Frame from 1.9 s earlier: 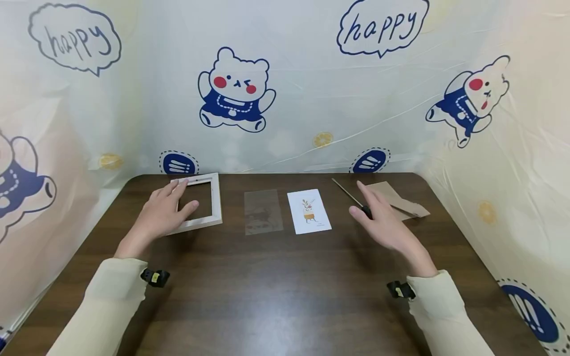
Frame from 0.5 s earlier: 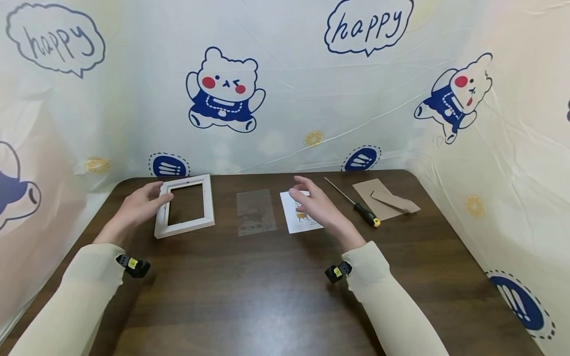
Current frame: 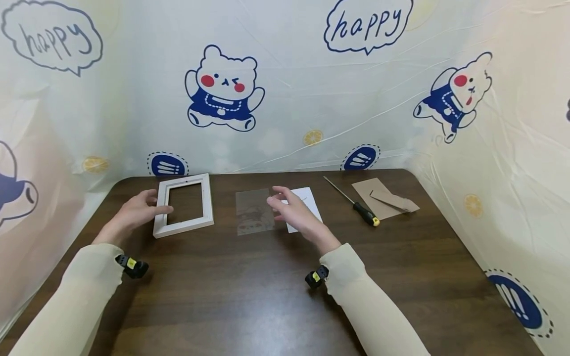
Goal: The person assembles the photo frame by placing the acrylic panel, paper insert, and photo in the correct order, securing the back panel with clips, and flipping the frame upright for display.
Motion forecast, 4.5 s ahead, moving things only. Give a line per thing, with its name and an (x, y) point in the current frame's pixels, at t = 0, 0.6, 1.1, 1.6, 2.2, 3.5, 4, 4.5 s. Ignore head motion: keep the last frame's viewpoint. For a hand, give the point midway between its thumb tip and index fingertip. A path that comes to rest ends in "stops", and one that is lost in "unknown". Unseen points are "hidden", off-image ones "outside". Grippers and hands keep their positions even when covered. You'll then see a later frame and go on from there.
white photo frame: (184, 204) (185, 205) (191, 207) (199, 212) (208, 216) (237, 220) (247, 220) (257, 221)
clear acrylic panel: (254, 212) (254, 212) (254, 212) (254, 212) (254, 212) (276, 208) (285, 208) (293, 207)
white photo card with deer picture: (302, 209) (302, 209) (302, 209) (302, 209) (302, 209) (310, 211) (318, 212) (325, 212)
left hand: (151, 199) (150, 210) (157, 212) (165, 216) (177, 219) (207, 223) (217, 223) (226, 224)
right hand: (262, 193) (244, 205) (240, 212) (230, 220) (227, 223) (252, 224) (263, 225) (272, 226)

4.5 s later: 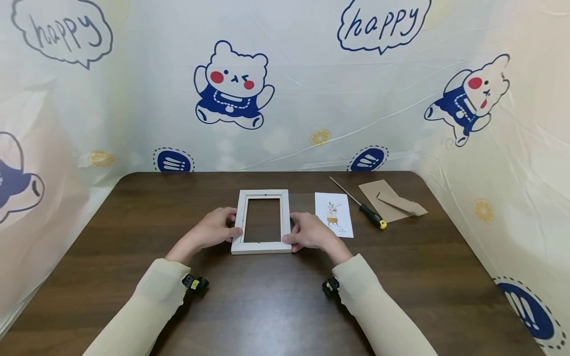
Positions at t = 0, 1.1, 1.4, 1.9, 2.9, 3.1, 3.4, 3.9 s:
white photo frame: (263, 221) (274, 222) (275, 222) (272, 223) (269, 223) stops
left hand: (232, 222) (243, 225) (243, 225) (241, 226) (237, 226) stops
right hand: (278, 226) (290, 229) (291, 229) (290, 230) (297, 211) (295, 210) (296, 211) (292, 216)

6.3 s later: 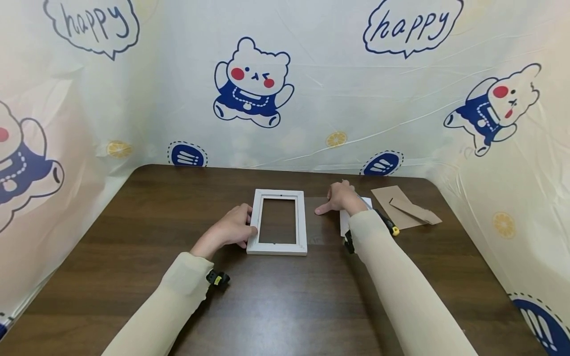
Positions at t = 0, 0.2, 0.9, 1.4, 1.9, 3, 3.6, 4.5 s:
clear acrylic panel: (324, 221) (325, 220) (328, 219) (329, 217) (333, 212) (306, 206) (287, 212) (280, 217)
right hand: (315, 206) (315, 205) (320, 197) (326, 196) (328, 193) (303, 190) (287, 195) (280, 198)

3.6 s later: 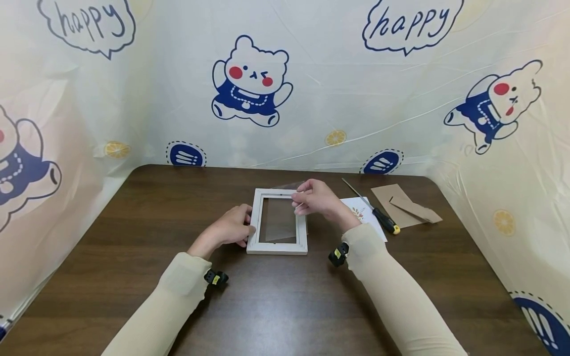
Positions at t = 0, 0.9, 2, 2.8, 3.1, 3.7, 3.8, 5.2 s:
clear acrylic panel: (287, 212) (279, 217) stops
right hand: (286, 195) (279, 198) (277, 201) (279, 203) stops

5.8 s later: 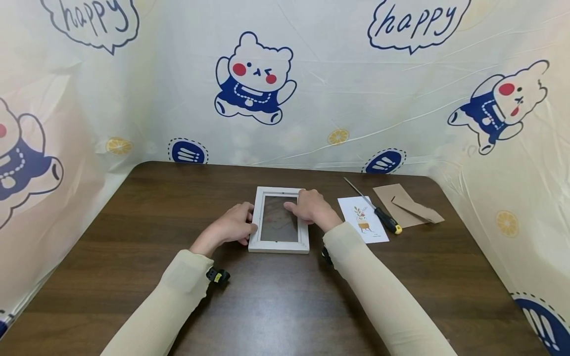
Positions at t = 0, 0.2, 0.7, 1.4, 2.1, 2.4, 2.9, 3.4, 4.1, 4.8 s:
right hand: (284, 204) (284, 203) (285, 204) (285, 206) (314, 204) (329, 203) (337, 206) (339, 213) (337, 221) (336, 219)

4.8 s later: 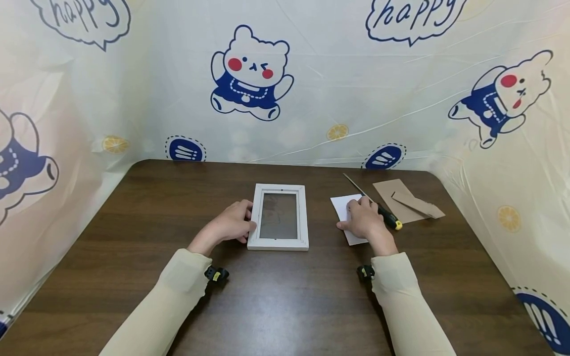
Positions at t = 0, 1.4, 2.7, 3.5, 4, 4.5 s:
white photo card with deer picture: (355, 219) (348, 206) (348, 209) (330, 199) (310, 199) (293, 202)
right hand: (335, 216) (337, 212) (343, 192) (332, 189) (313, 189) (298, 193)

